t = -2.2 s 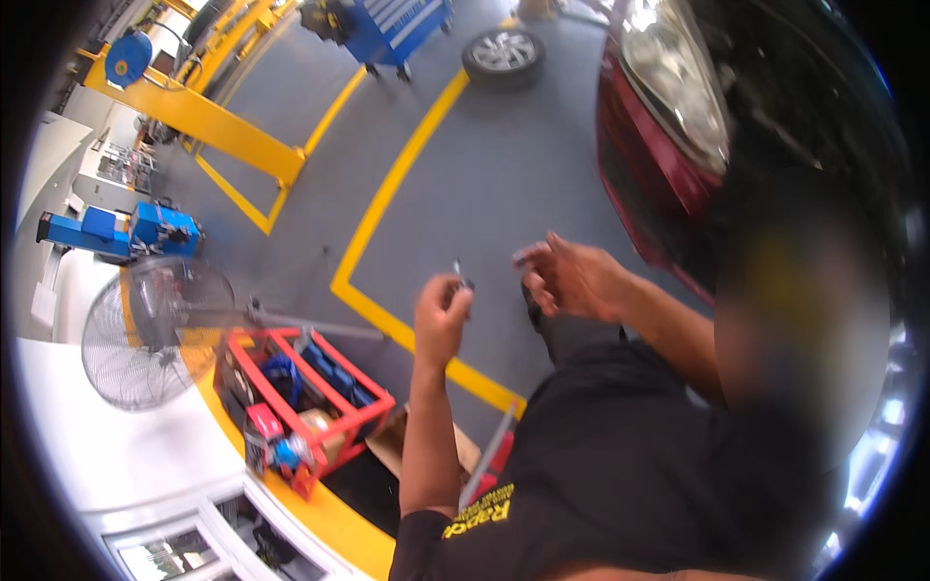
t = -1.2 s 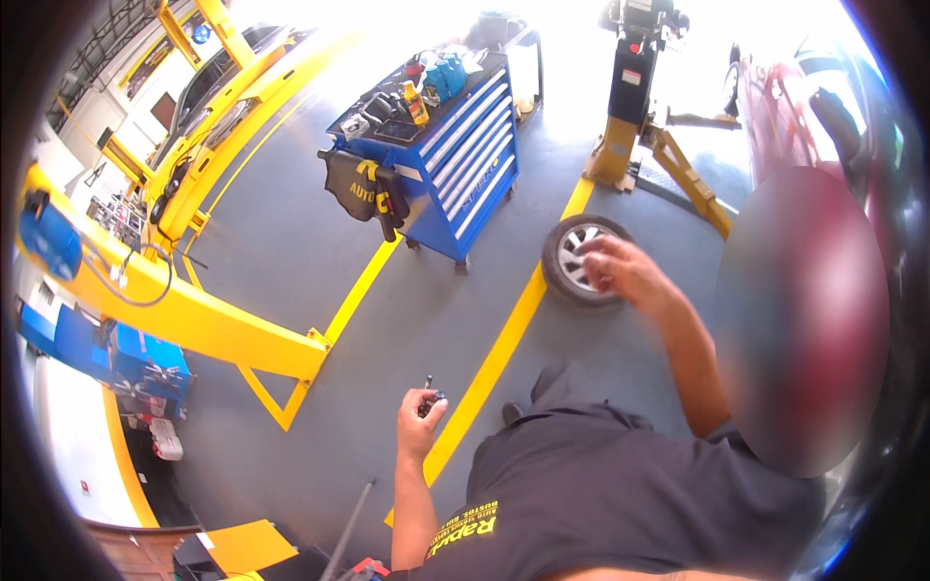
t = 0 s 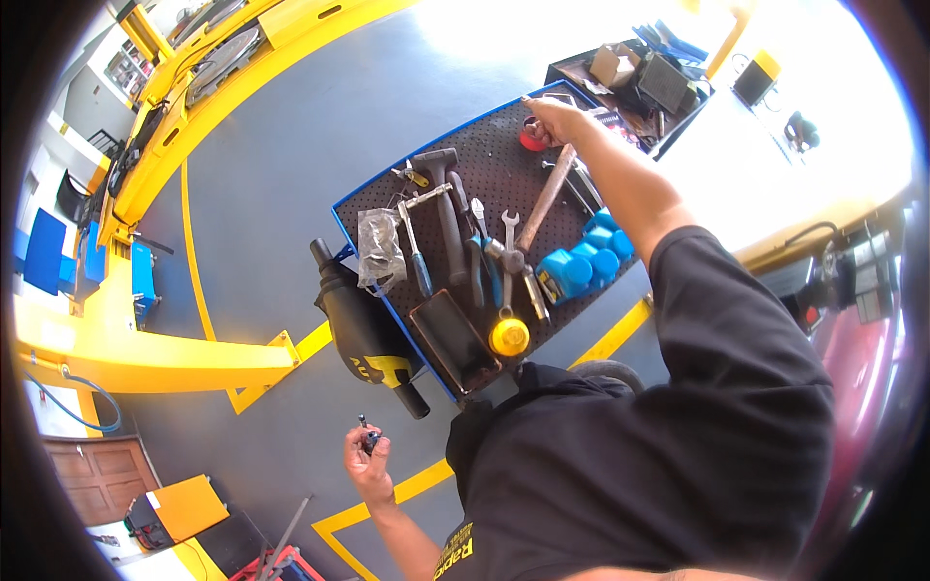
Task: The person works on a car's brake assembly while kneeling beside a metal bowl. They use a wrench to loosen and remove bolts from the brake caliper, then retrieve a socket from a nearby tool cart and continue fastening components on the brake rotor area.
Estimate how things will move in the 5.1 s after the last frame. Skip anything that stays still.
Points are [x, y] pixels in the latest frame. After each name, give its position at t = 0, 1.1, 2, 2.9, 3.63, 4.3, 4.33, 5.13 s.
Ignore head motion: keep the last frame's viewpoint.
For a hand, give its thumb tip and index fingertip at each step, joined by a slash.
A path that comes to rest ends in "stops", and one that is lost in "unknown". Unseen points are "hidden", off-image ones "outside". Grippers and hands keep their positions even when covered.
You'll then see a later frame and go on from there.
metal caliper slide pin: [363, 426] [402, 460] outside outside hidden hidden outside outside
small dark caliper bolt: [371, 442] [412, 475] outside outside hidden hidden outside outside
left hand: [388, 442]/[372, 438] [427, 469]/[411, 465] outside outside unknown
right hand: [520, 100]/[528, 119] [493, 71]/[482, 111] outside unknown

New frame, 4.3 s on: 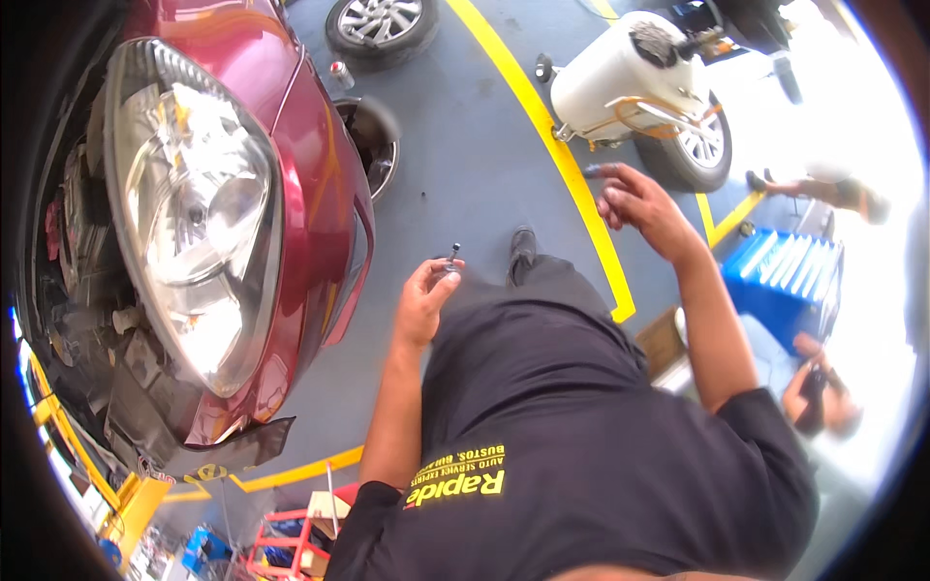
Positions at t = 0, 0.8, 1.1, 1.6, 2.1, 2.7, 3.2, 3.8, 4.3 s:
metal caliper slide pin: [453, 253] [409, 111] [400, 78] [367, 134] [340, 145] stops
small dark caliper bolt: [449, 267] [415, 123] [389, 133] [358, 147] [335, 157] stops
left hand: [455, 276]/[457, 267] [420, 109]/[422, 112] [412, 76]/[412, 79] [367, 138]/[368, 139] [335, 156]/[336, 152] [332, 165]/[334, 160] stops
right hand: [612, 201]/[595, 188] [400, 45]/[394, 50] [369, 51]/[363, 60] [299, 133]/[298, 140] [291, 129]/[295, 134] stops

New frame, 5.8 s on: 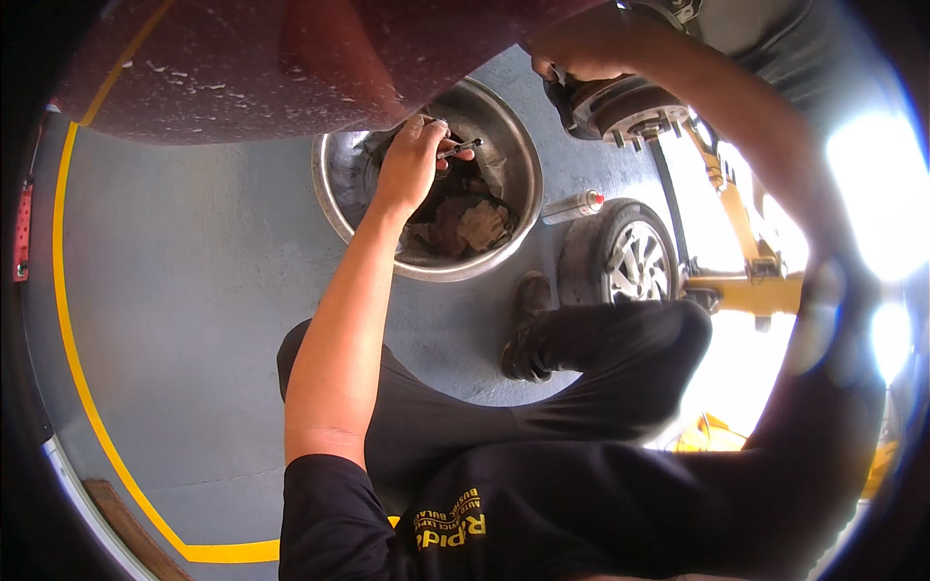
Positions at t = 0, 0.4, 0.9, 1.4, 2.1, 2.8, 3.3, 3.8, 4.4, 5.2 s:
metal caliper slide pin: [462, 148] [466, 149] [466, 137] [446, 165] hidden hidden hidden hidden hidden hidden
small dark caliper bolt: [434, 125] [439, 125] [435, 116] [427, 132] [412, 122] [422, 120] [434, 126] stops
left hand: [440, 123]/[451, 130] [443, 123]/[451, 133] [428, 110]/[441, 122] [420, 122]/[441, 128] [406, 111]/[419, 118] [416, 115]/[432, 125] [427, 120]/[445, 132] [421, 122]/[440, 132] [422, 121]/[440, 132] [430, 125]/[445, 138]
right hand: [557, 62]/[549, 65] [547, 63]/[538, 65] [510, 73]/[501, 69] [466, 157]/[442, 143] [532, 28]/[531, 18] [549, 61]/[550, 50] [546, 59]/[550, 48] [544, 57]/[545, 40] [549, 58]/[544, 54] [539, 52]/[537, 51]

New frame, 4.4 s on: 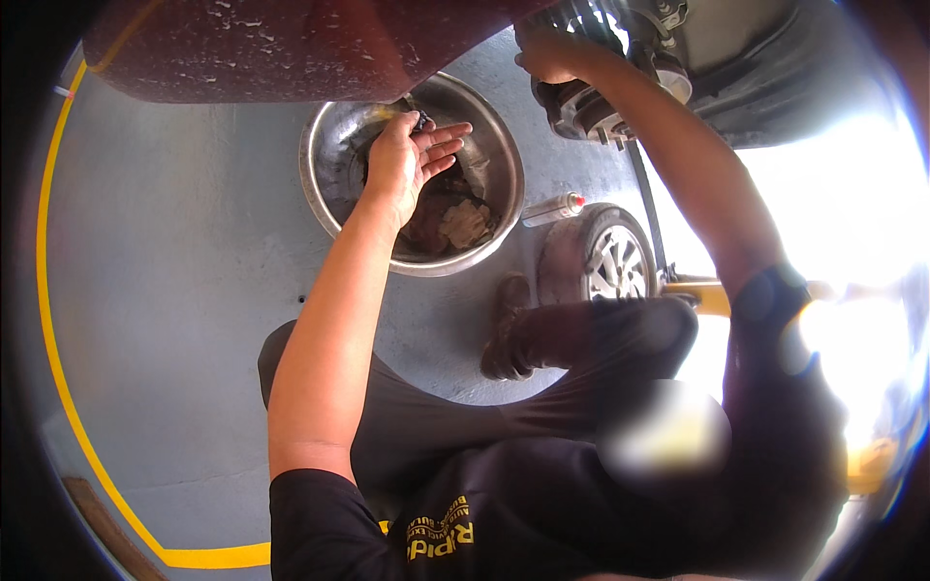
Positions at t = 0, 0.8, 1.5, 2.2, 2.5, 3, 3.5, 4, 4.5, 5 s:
small dark caliper bolt: [421, 122] [423, 126] [449, 132] [447, 132] [419, 116] [408, 126] [417, 129] [420, 129] [435, 132] [475, 143]
left hand: [414, 113]/[431, 125] [421, 118]/[434, 131] [444, 124]/[460, 140] [441, 121]/[458, 137] [416, 104]/[429, 120] [400, 117]/[415, 129] [411, 122]/[424, 136] [414, 124]/[428, 138] [431, 125]/[444, 142] [470, 135]/[490, 150]

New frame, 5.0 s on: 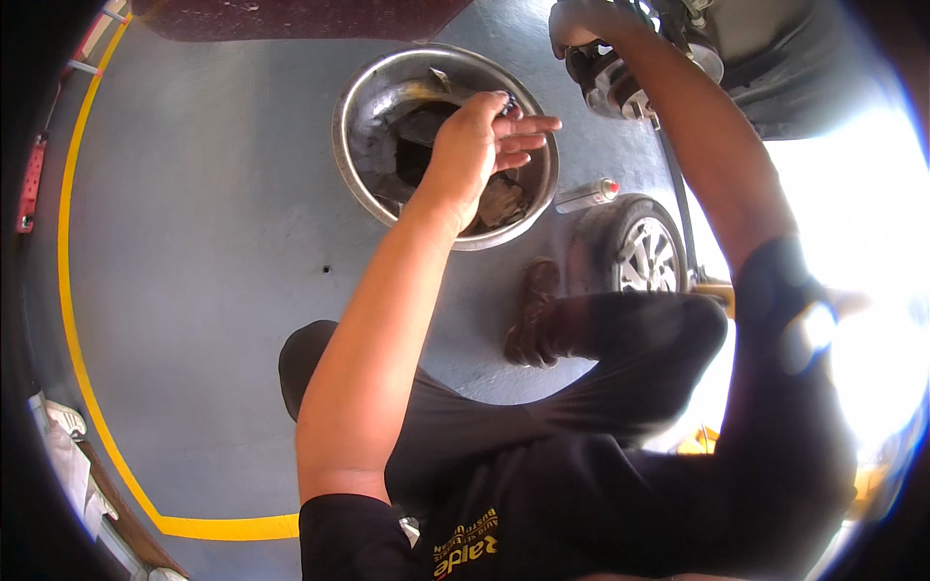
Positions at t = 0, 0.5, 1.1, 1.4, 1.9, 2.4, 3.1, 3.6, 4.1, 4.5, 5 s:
small dark caliper bolt: [509, 105] [468, 99] [438, 88] [430, 101] [451, 97] [453, 99] [489, 101] [503, 106] [473, 92] [452, 86] [457, 101]
left hand: [503, 95]/[523, 113] [464, 86]/[476, 109] [433, 79]/[445, 95] [421, 94]/[436, 109] [446, 89]/[459, 108] [450, 89]/[460, 109] [484, 90]/[496, 108] [500, 96]/[520, 114] [469, 80]/[480, 100] [447, 75]/[455, 94] [455, 92]/[464, 112]
right hand: [560, 52]/[563, 50] [565, 46]/[559, 52] [564, 32]/[564, 32] [558, 15]/[556, 14] [558, 33]/[556, 34] [555, 34]/[553, 36] [562, 47]/[560, 48] [563, 54]/[562, 56] [567, 54]/[564, 55] [572, 41]/[550, 34] [566, 38]/[531, 27]

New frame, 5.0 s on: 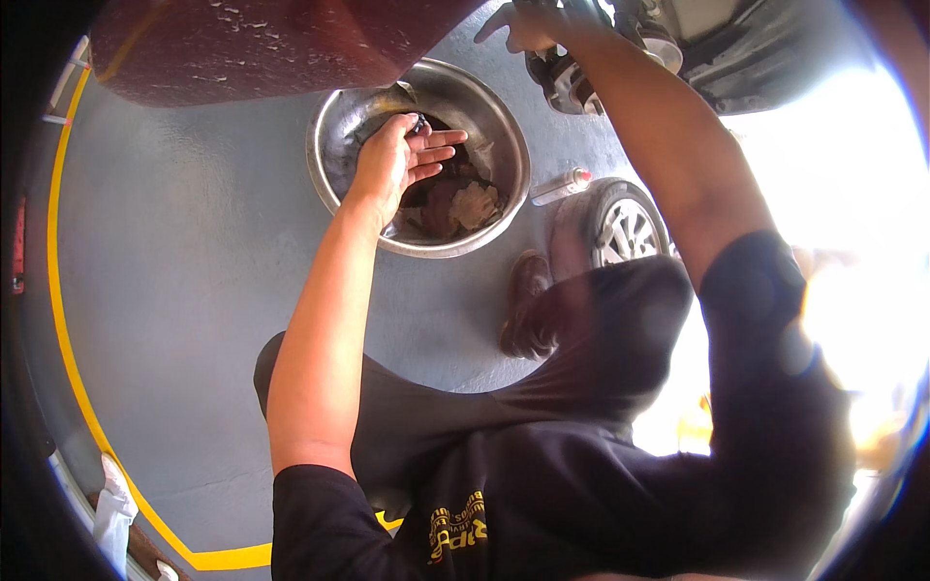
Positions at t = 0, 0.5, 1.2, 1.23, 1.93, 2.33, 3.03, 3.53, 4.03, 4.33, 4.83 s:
small dark caliper bolt: [418, 123] [492, 158] [524, 206] [524, 219] [503, 241] stops
black brake pad: hidden hidden hidden hidden [434, 82] [455, 78] [491, 73] [487, 79] [497, 67] [498, 75] [500, 80]
left hand: [415, 116]/[426, 134] [495, 162]/[495, 170] [509, 176]/[489, 189] [491, 153]/[474, 167] [462, 34]/[445, 31] [476, 29]/[460, 25] [498, 28]/[500, 42] [484, 26]/[491, 42] [496, 22]/[499, 36] [495, 28]/[502, 48] [497, 31]/[500, 49]
right hand: [517, 41]/[482, 34] [475, 37]/[476, 22] [525, 221]/[520, 208] [519, 228]/[515, 215] [511, 219]/[504, 211] [523, 213]/[516, 205] [644, 169]/[619, 150] outside outside outside [570, 9]/outside

